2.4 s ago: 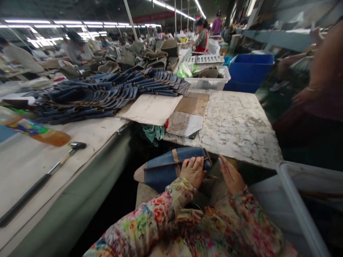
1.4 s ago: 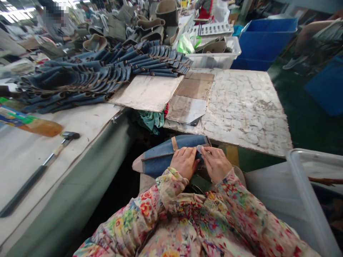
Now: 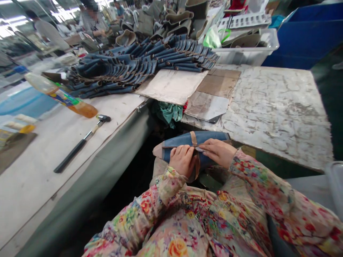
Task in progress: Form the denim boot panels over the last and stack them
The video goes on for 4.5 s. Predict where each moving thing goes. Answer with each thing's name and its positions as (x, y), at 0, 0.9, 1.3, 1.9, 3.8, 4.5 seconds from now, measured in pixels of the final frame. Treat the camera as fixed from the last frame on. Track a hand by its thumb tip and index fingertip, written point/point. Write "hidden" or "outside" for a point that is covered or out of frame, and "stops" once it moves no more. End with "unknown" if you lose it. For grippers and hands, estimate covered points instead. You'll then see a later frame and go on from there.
blue denim boot upper with crossed tan seams: (194, 146) (193, 144) (194, 150) (195, 148) (196, 153) (195, 152)
black-handled hammer: (84, 141) (84, 141) (84, 141) (84, 141) (139, 144) (171, 166)
metal-tipped seam scraper: (199, 149) (198, 142) (191, 147) (167, 148) (222, 149) (223, 150)
left hand: (195, 156)/(194, 149) (194, 157)/(195, 148) (186, 158)/(187, 148) (165, 157)/(165, 149) (131, 155)/(133, 161) (166, 173)/(168, 172)
right hand: (204, 152)/(196, 149) (202, 147)/(196, 142) (194, 151)/(189, 146) (170, 151)/(167, 149) (226, 157)/(223, 149) (227, 157)/(223, 149)

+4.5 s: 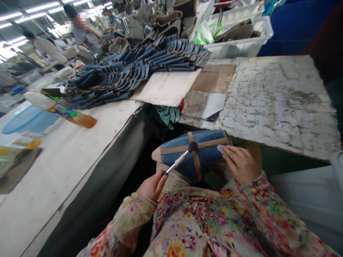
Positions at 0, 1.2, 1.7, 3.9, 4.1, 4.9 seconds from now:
black-handled hammer: (170, 169) (170, 165) (138, 181) (72, 160) stops
flat wooden last: (156, 154) (156, 154) (156, 154) (156, 154) (192, 149) (194, 149)
metal-tipped seam scraper: (221, 149) (220, 152) (220, 152) hidden hidden (205, 142)
left hand: (165, 177)/(168, 176) (164, 177)/(167, 175) (133, 187)/(135, 188) (121, 141)/(127, 133) (162, 142)/(165, 136) (178, 144)/(179, 140)

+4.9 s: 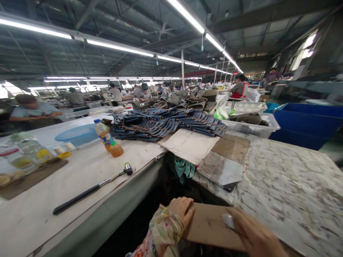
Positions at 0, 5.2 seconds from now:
left hand: (193, 210)/(194, 203) outside

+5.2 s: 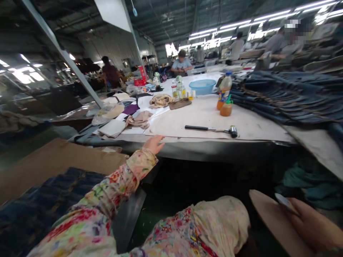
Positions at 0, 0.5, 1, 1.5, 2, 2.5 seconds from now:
flat wooden last: hidden (283, 227) (284, 226) (300, 231) outside hidden
metal-tipped seam scraper: hidden (294, 201) (305, 219) (329, 230) hidden hidden
left hand: (164, 143)/(165, 137) (172, 129)/(172, 131) (172, 130)/(172, 131) (172, 129)/(171, 131) (172, 129)/(171, 131) (175, 130)/(175, 129)

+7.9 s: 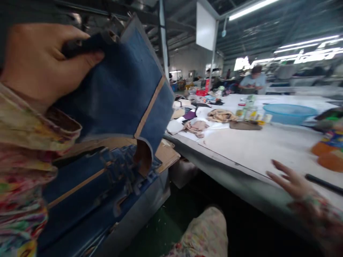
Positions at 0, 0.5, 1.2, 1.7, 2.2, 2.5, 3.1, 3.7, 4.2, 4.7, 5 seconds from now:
black-handled hammer: (327, 186) (327, 186) (327, 186) (327, 186) (327, 186) (327, 186) (327, 186) (327, 186) (327, 186) (327, 186) outside
flat blue denim panels with tan stripe: hidden (249, 134) (263, 141) (252, 145) (246, 144) (245, 144) (248, 145) (248, 145) (255, 144) (267, 147) (275, 147)

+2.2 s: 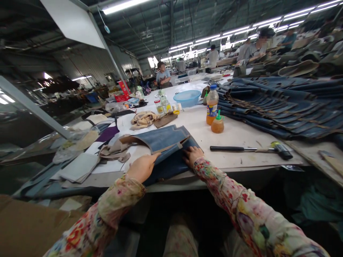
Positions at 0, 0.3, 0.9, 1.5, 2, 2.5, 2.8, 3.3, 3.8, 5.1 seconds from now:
black-handled hammer: (247, 149) (247, 149) (247, 149) (247, 149) (247, 149) (247, 149) (254, 146) (255, 139) (262, 140) hidden
flat blue denim panels with tan stripe: (165, 150) (166, 150) (168, 149) (169, 147) (174, 143) (183, 141) (186, 139) (185, 142) stops
left hand: (153, 162)/(161, 155) (160, 173)/(168, 168) (171, 174)/(174, 161) (164, 172)/(169, 163) (167, 161)/(173, 158) (176, 159)/(182, 155) (179, 158)/(187, 153) (176, 162)/(182, 156) stops
right hand: (183, 158)/(184, 153) (189, 156)/(187, 153) (194, 147)/(196, 149) (194, 148)/(199, 143) (197, 145)/(200, 141) (206, 146)/(206, 141) (229, 148)/(226, 142) (250, 141)/(249, 140) (255, 140)/(247, 139) unknown

